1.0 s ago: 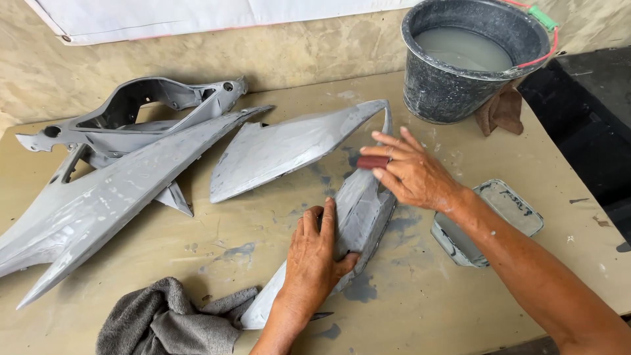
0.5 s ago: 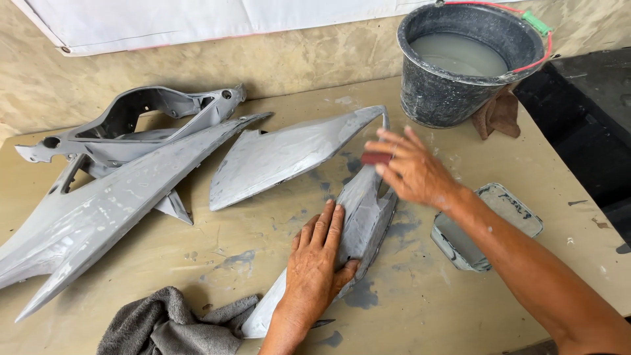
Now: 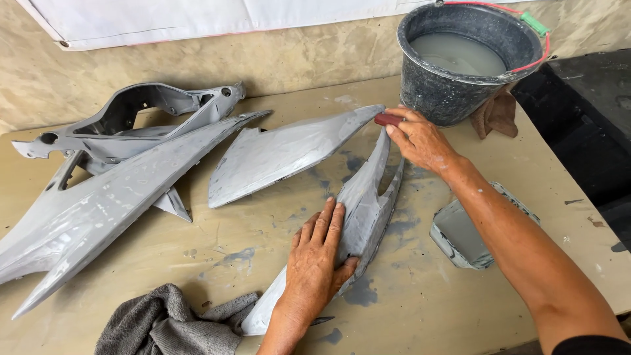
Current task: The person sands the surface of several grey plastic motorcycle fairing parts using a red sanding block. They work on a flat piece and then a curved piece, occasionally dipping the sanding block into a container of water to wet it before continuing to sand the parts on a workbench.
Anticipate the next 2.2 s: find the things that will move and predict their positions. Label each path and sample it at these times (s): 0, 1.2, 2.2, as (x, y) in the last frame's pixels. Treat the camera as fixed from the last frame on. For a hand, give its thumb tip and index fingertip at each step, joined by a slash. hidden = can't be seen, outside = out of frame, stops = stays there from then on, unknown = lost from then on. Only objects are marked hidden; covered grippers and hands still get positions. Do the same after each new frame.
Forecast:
red sanding block: (387, 119) (350, 219) (343, 208)
left hand: (354, 261)/(340, 206) (353, 253)/(319, 202) (352, 254)/(314, 203)
right hand: (392, 130)/(386, 126) (351, 231)/(350, 228) (346, 215)/(354, 221)

